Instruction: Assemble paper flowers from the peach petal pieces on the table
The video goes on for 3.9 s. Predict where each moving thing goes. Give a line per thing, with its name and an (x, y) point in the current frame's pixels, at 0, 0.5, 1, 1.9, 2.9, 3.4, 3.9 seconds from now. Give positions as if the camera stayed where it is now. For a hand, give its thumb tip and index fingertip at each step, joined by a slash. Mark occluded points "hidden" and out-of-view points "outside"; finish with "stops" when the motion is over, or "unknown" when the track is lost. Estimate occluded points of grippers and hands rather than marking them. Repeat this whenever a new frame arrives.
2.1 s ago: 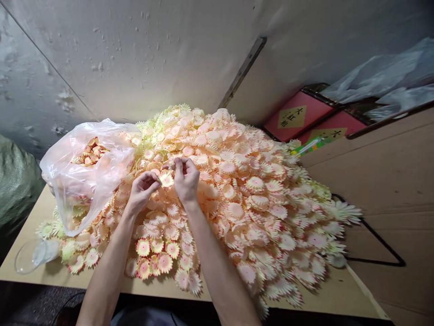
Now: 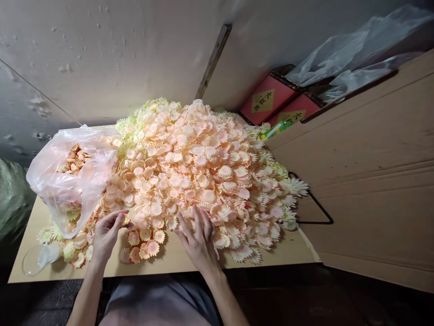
small stack of peach paper petals: (126, 218) (144, 213) (146, 225) (136, 231) (127, 229) (129, 224) (133, 202)
handful of peach paper petals: hidden hidden (201, 249) (221, 248) (194, 103) hidden hidden
left hand: (126, 214)/(127, 212) (142, 210)/(139, 213) (135, 226)/(135, 230) (146, 231)/(143, 232) (133, 228)/(131, 227) (134, 222)/(134, 222) (133, 201)/(133, 203)
right hand: (180, 231)/(178, 214) (150, 215)/(146, 213) (159, 212)/(158, 223) (194, 251)/(215, 228) (177, 126)/(186, 102) (151, 180)/(150, 175) (139, 205)/(139, 199)

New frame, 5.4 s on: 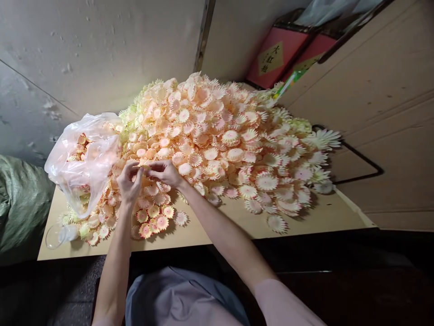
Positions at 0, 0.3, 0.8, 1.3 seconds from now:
right hand: (145, 173)/(145, 170) (146, 172)/(148, 166) (145, 174)/(153, 165) (145, 172)/(156, 164)

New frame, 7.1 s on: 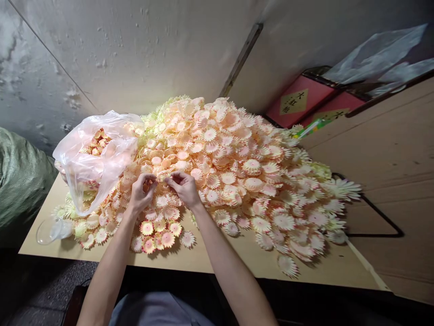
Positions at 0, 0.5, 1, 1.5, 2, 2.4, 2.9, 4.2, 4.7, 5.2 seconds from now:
small stack of peach paper petals: (160, 178) (164, 178) (161, 175) (161, 177) (155, 182) (158, 174) (161, 179) (162, 182) (161, 184) (165, 185)
left hand: (156, 184)/(156, 181) (160, 185)/(162, 185) (157, 181)/(158, 176) (160, 183)/(156, 179) (157, 182)/(155, 183) (152, 176)/(150, 173) (160, 182)/(156, 175) (165, 185)/(163, 189) (159, 179)/(156, 185) (161, 182)/(159, 187)
right hand: (164, 180)/(168, 179) (173, 170)/(179, 175) (175, 169)/(178, 170) (168, 176)/(172, 177) (186, 163)/(189, 169) (172, 176)/(173, 175) (165, 186)/(164, 183) (163, 189)/(165, 181) (164, 189)/(165, 182) (171, 190)/(171, 187)

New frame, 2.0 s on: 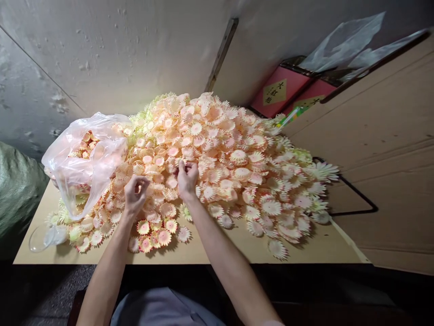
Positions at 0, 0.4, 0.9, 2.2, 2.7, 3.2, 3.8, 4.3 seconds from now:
small stack of peach paper petals: (146, 181) (149, 173) (152, 177) (153, 180) (152, 182) (156, 183) (126, 170) (145, 171)
left hand: (148, 181)/(147, 182) (143, 175)/(142, 172) (151, 181)/(147, 174) (156, 183)/(155, 187) (150, 178)/(148, 183) (152, 180)/(151, 185) (128, 176)/(126, 175) (150, 181)/(145, 174)
right hand: (175, 160)/(179, 166) (162, 173)/(163, 172) (155, 184)/(155, 181) (154, 187)/(156, 179) (154, 187)/(156, 180) (161, 187)/(161, 184) (184, 170)/(179, 162) (159, 177)/(163, 171)

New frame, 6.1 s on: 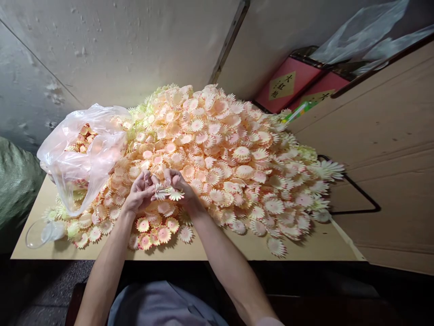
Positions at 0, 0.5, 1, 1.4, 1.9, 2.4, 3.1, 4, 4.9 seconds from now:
small stack of peach paper petals: (160, 191) (151, 179) (152, 180) (138, 173) (155, 172) (155, 174) (155, 173) (159, 180) (164, 168)
left hand: (157, 189)/(147, 182) (146, 180)/(144, 172) (149, 175)/(145, 179) (137, 171)/(136, 177) (155, 179)/(152, 176) (160, 183)/(158, 186) (155, 180)/(155, 186) (151, 175)/(154, 182) (145, 174)/(137, 157)
right hand: (175, 179)/(169, 185) (158, 179)/(158, 176) (153, 181)/(152, 173) (167, 176)/(165, 168) (157, 177)/(162, 171) (155, 179)/(157, 173) (154, 181)/(156, 171) (165, 178)/(168, 173) (165, 169)/(168, 162)

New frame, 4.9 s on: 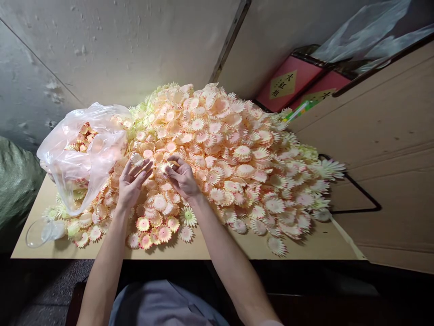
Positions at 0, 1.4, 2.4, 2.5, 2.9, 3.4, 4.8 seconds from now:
small stack of peach paper petals: (165, 168) (154, 168) (156, 172) (156, 173) (155, 173) (153, 173) (157, 174)
left hand: (146, 173)/(137, 156) (152, 177)/(152, 177) (156, 179)/(158, 185) (158, 181)/(158, 186) (157, 179)/(157, 184) (157, 179)/(156, 184) (155, 179)/(151, 177)
right hand: (165, 169)/(168, 161) (157, 176)/(159, 164) (157, 179)/(156, 170) (157, 180)/(156, 170) (157, 179)/(155, 171) (157, 178)/(155, 170) (158, 174)/(162, 166)

